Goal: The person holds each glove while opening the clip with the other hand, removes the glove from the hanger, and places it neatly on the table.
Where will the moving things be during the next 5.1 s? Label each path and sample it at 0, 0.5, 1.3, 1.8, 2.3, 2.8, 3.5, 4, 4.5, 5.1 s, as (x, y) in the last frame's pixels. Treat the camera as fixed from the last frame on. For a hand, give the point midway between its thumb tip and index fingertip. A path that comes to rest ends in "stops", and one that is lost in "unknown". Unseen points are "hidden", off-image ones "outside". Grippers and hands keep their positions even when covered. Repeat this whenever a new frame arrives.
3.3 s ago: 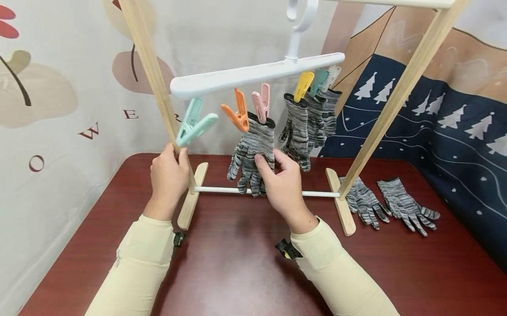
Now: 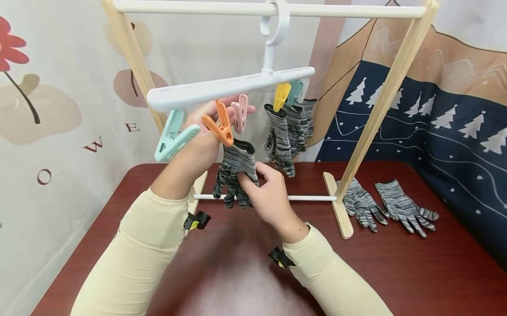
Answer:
grey striped knit glove: (236, 171) (237, 168) (234, 169) (256, 179) (292, 207) (306, 221) (319, 226) (323, 230) (322, 233) (326, 237)
pink clip: (240, 114) (231, 101) stops
left hand: (239, 106) (173, 127) (177, 152) (179, 156) stops
right hand: (231, 172) (232, 172) (231, 173) (252, 180) (288, 209) (310, 220) (320, 217) (325, 223) (324, 225) (326, 213)

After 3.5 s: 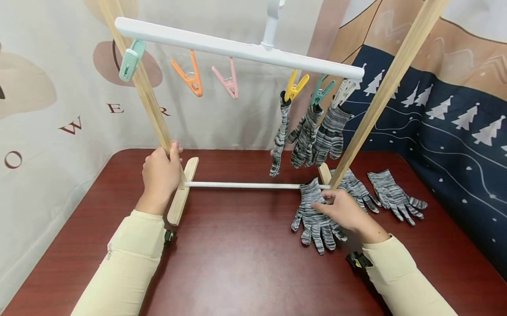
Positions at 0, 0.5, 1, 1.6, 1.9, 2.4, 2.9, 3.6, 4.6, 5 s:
grey striped knit glove: (315, 217) (319, 220) (318, 223) (323, 229) stops
grey striped knit glove: (330, 135) (330, 135) (330, 135) (330, 135) (330, 135) (330, 135) (330, 135) (331, 138) (351, 172) (354, 176)
right hand: (315, 207) (320, 213) (319, 215) (322, 203) (315, 197) (320, 162) (328, 131) (321, 136) (342, 165) (342, 166)

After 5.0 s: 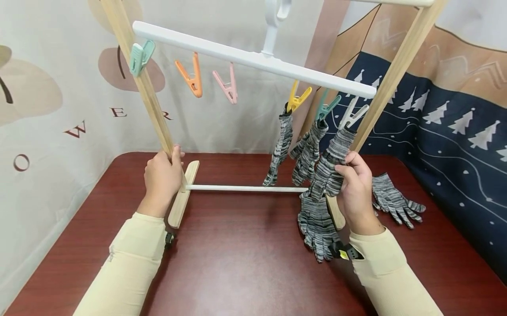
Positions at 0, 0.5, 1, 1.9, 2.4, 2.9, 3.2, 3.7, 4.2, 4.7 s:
grey striped knit glove: (332, 167) (336, 174) (334, 179) (329, 185) (327, 186) (325, 185) (325, 185) (320, 183) stops
white plastic clip hanger: (266, 63) (265, 63) (263, 63) (259, 63) (257, 63) (257, 62) (257, 63) (253, 62) (255, 63) (259, 64)
white clip: (353, 115) (353, 115) (353, 115) (353, 115) (353, 115) (360, 120) (360, 118) (363, 115) (372, 114) (383, 105)
left hand: (171, 150) (171, 149) (172, 150) (191, 131) (331, 119) (347, 125) (348, 125) (348, 120) (354, 119) (360, 107)
right hand: (335, 166) (342, 154) (329, 152) (324, 156) (321, 155) (319, 154) (319, 155) (316, 157) (315, 159) (310, 162)

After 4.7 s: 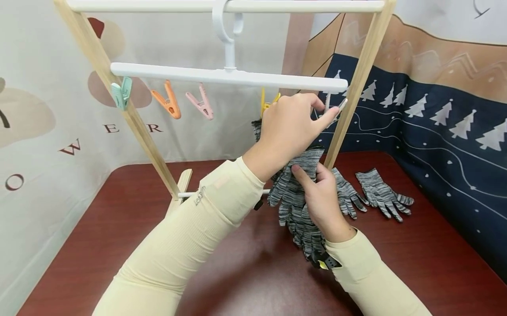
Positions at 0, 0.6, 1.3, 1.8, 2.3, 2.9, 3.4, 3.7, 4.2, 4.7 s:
grey striped knit glove: (294, 186) (291, 184) (287, 184) (265, 202) (260, 219) (261, 230) (266, 234) (266, 236) stops
white clip: (334, 109) (258, 83) stops
left hand: (324, 110) (235, 129) (142, 144) (162, 164) stops
right hand: (286, 165) (286, 165) (283, 167) (263, 192) (263, 206) (266, 214) (266, 216) (265, 213) (268, 214) (267, 200)

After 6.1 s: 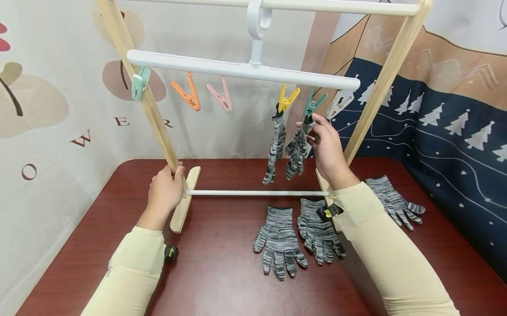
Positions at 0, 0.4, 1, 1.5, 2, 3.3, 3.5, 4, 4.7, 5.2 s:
grey striped knit glove: (299, 149) (300, 159) (296, 167) (301, 170) (311, 174) (322, 174) (324, 174) (327, 175) (315, 177) (312, 180)
dark teal clip: (314, 104) (314, 104) (314, 104) (314, 104) (314, 104) (317, 112) (315, 111) (315, 111) (312, 111) (304, 86)
left hand: (173, 165) (174, 166) (174, 165) (173, 166) (176, 167) (311, 119) (310, 117) (310, 116) (311, 117) (313, 106)
right hand: (303, 118) (299, 130) (296, 144) (294, 154) (294, 154) (290, 157) (293, 160) (292, 157) (290, 163) (286, 161)

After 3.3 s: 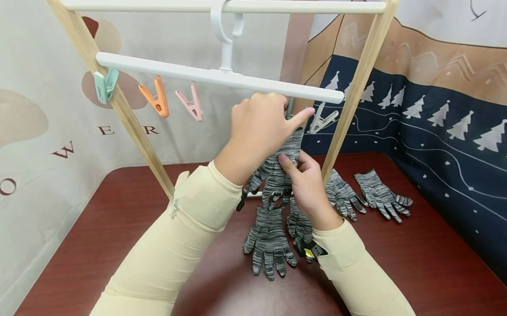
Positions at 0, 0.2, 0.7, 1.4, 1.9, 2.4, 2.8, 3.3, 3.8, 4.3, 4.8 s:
grey striped knit glove: (278, 171) (278, 171) (279, 171) (275, 174) (273, 175) (271, 172) (270, 172) (269, 172) (266, 174) (262, 177) (242, 193)
dark teal clip: (291, 111) (290, 110) (292, 109) (291, 109) (282, 85) stops
left hand: (288, 117) (288, 116) (286, 115) (289, 116) (290, 104) (239, 130) (210, 136) (186, 144) (147, 139) (137, 145) (155, 157)
right hand: (272, 156) (275, 159) (274, 157) (272, 163) (269, 161) (267, 162) (266, 162) (264, 162) (261, 165) (257, 167) (239, 184)

